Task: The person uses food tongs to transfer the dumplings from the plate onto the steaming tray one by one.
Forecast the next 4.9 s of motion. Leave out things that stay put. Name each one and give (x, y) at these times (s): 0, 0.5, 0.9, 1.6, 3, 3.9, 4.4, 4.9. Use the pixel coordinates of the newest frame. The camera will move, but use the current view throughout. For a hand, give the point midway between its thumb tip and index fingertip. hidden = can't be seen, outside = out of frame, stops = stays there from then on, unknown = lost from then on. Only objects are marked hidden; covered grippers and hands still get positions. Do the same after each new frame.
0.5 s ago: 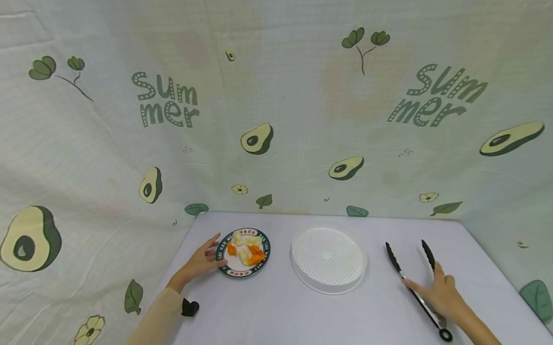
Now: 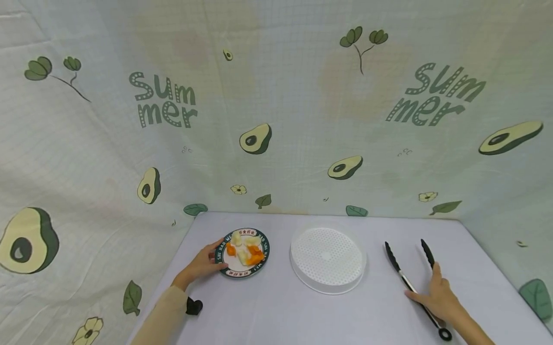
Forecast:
black-tipped metal tongs: (424, 286) (424, 283) (417, 275) (379, 263) (310, 273) (285, 276) stops
right hand: (430, 282) (432, 280) (422, 269) (377, 258) (306, 271) (281, 276) stops

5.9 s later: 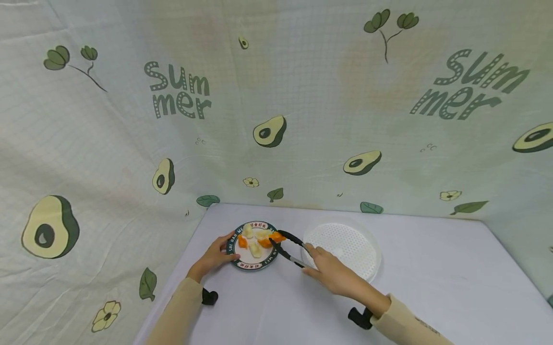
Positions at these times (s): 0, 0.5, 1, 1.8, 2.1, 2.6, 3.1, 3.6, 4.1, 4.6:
black-tipped metal tongs: (311, 263) (349, 257) (362, 257) (360, 255) (346, 253) (312, 257) (299, 258) (296, 258) (299, 256) (318, 252)
orange dumpling: (277, 238) (315, 228) (355, 248) stops
orange dumpling: (265, 243) (265, 243) (265, 243) (265, 243) (265, 243) (265, 243) (265, 243) (267, 242) (267, 239) (285, 228)
right hand: (307, 260) (344, 253) (359, 255) (358, 252) (342, 250) (309, 255) (296, 258) (292, 259) (295, 257) (316, 249)

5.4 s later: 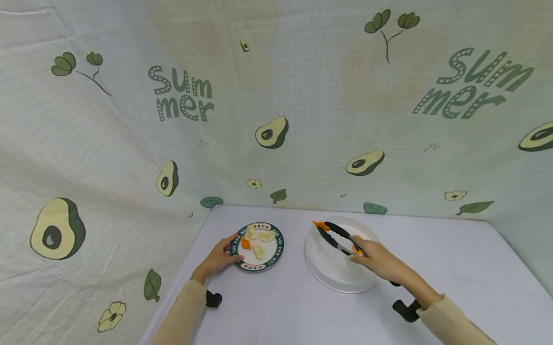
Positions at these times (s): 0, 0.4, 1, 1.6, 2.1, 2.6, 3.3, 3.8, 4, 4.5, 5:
black-tipped metal tongs: (357, 252) (363, 253) (363, 254) (363, 249) (339, 251) (309, 257) (286, 267) (284, 269) (284, 269) (285, 267) (301, 268)
orange dumpling: (321, 226) (331, 228) (335, 231) stops
white dumpling: (258, 251) (258, 251) (258, 251) (258, 251) (258, 251) (258, 251) (258, 251) (259, 249) (259, 248) (258, 246) (269, 242)
right hand: (354, 249) (363, 252) (365, 253) (361, 247) (334, 247) (305, 255) (283, 267) (281, 269) (282, 269) (282, 267) (296, 265)

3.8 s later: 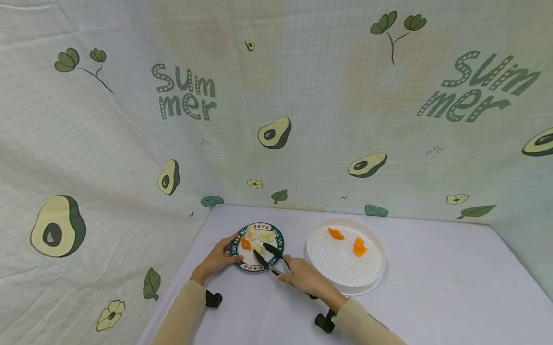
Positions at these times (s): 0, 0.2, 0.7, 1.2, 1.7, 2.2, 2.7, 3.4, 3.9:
black-tipped metal tongs: (284, 270) (284, 270) (286, 268) (302, 269) (328, 266) (352, 268) (357, 266) (357, 261) (347, 253)
white dumpling: (260, 249) (260, 249) (259, 246) (270, 243) (292, 237) (315, 237) (325, 238) stops
right hand: (282, 270) (283, 270) (283, 267) (297, 267) (324, 264) (348, 264) (356, 264) (356, 258) (345, 251)

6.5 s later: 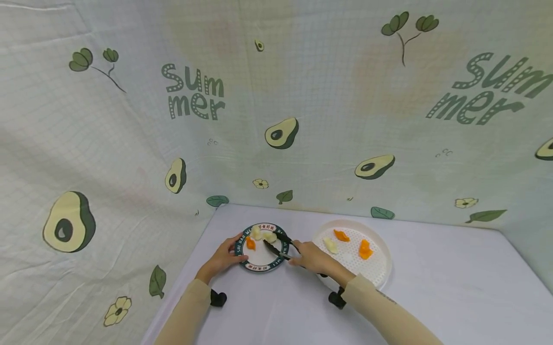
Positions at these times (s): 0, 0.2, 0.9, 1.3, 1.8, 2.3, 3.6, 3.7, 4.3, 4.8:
black-tipped metal tongs: (296, 255) (298, 254) (314, 256) (325, 261) (349, 267) (365, 280) (358, 272) (351, 270) (307, 263) (285, 262)
white dumpling: (270, 237) (270, 236) (281, 234) (291, 233) (311, 235) (325, 247) (325, 257) stops
right hand: (292, 255) (293, 254) (308, 255) (321, 257) (344, 264) (361, 277) (352, 271) (347, 269) (300, 262) (281, 263)

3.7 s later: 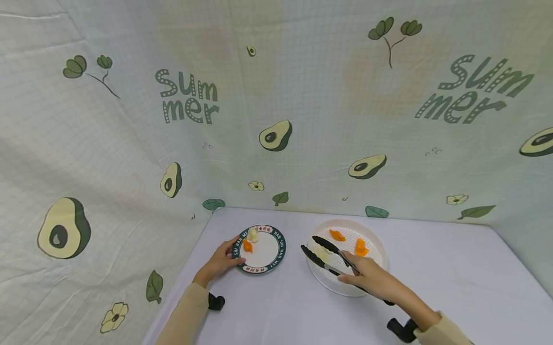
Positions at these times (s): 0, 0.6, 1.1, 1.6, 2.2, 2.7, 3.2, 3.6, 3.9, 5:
black-tipped metal tongs: (347, 268) (302, 263) (281, 263) (273, 263) (271, 262) (276, 263) (288, 264) (308, 265) (332, 265) (371, 281)
orange dumpling: (248, 246) (248, 246) (248, 246) (248, 246) (247, 245) (250, 246) (260, 245) (276, 241) (297, 240) (337, 255)
right hand: (342, 268) (296, 262) (278, 264) (270, 264) (266, 263) (270, 264) (283, 265) (303, 264) (326, 264) (367, 280)

